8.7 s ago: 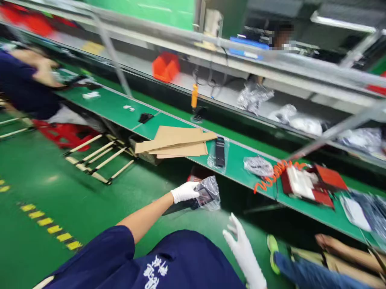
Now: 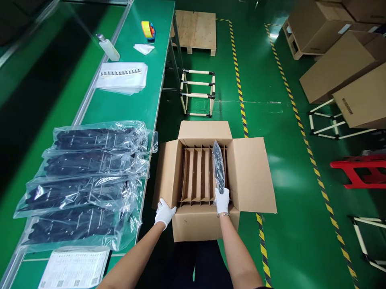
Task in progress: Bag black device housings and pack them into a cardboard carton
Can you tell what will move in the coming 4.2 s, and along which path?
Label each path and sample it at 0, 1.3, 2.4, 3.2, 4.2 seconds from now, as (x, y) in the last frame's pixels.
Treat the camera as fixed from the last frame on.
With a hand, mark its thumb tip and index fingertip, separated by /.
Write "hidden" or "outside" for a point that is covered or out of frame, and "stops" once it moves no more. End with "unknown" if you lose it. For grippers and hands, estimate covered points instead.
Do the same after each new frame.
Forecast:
bagged black device housing: (219, 168) (204, 196) (198, 216) (200, 206) (225, 173)
left hand: (173, 206)/(160, 200) (174, 173)/(178, 158) (161, 175)/(169, 161) (185, 173)/(198, 169) (179, 240)/(178, 242)
right hand: (215, 189)/(220, 190) (227, 228)/(224, 224) (231, 248)/(229, 246) (228, 252)/(231, 252) (223, 188)/(225, 190)

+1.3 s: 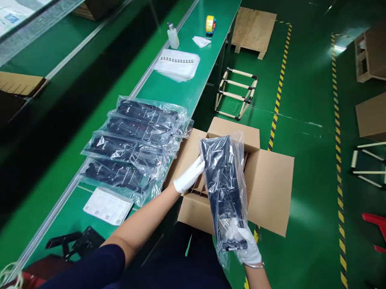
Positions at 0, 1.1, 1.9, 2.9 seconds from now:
bagged black device housing: (224, 193) (219, 207) (219, 199) (241, 180)
left hand: (208, 162)/(211, 151) (198, 160)/(203, 150) (216, 166)/(227, 166) (188, 221)/(184, 222)
right hand: (237, 229)/(233, 225) (242, 246)/(238, 244) (231, 250)/(235, 251) (235, 192)/(236, 195)

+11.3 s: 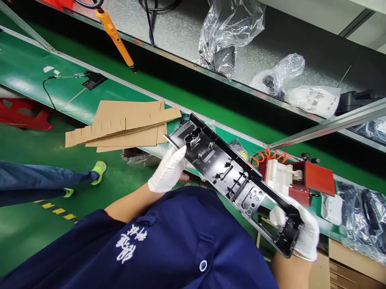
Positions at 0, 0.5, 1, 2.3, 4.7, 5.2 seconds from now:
black device housing: (235, 181) (231, 180) (228, 179) (208, 164) (215, 165) (208, 159)
left hand: (188, 146)/(191, 136) (189, 149)/(189, 137) (182, 151)/(183, 140) (171, 128)/(192, 135) (181, 157)/(180, 159) unknown
right hand: (299, 205)/(276, 195) (293, 203)/(272, 195) (293, 205)/(270, 198) (247, 228)/(247, 212) unknown

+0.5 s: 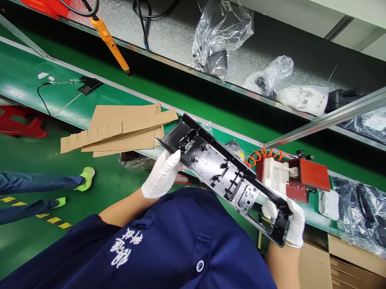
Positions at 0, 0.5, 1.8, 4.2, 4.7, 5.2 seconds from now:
black device housing: (226, 177) (223, 176) (204, 162) (212, 164) (204, 158) (198, 153)
left hand: (184, 148)/(184, 137) (177, 150)/(179, 140) (167, 129)/(188, 135) (178, 157)/(176, 159) unknown
right hand: (287, 197)/(268, 191) (287, 199)/(266, 193) (244, 223)/(243, 207) unknown

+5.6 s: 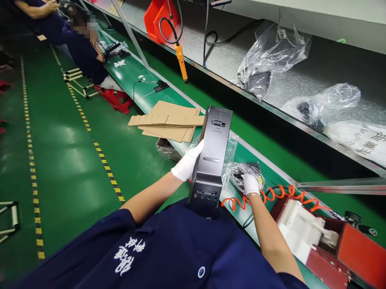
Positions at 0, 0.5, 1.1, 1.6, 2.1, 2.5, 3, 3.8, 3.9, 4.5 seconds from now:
black device housing: (211, 162) (215, 145) (221, 157) (215, 152) (213, 156) (215, 157) (215, 159) (220, 163) stops
small black insert piece: hidden (255, 179) (241, 166) (243, 159) (238, 161) (239, 164) (243, 160) (237, 147) (237, 147) (237, 150)
left hand: (206, 141)/(214, 143) (215, 150)/(215, 144) (223, 162)/(222, 156) (217, 150)/(218, 148) (215, 152)/(218, 151) (217, 155)/(219, 153) (217, 157)/(221, 154) (222, 168)/(222, 165) (222, 169)/(221, 166) (222, 174)/(221, 169)

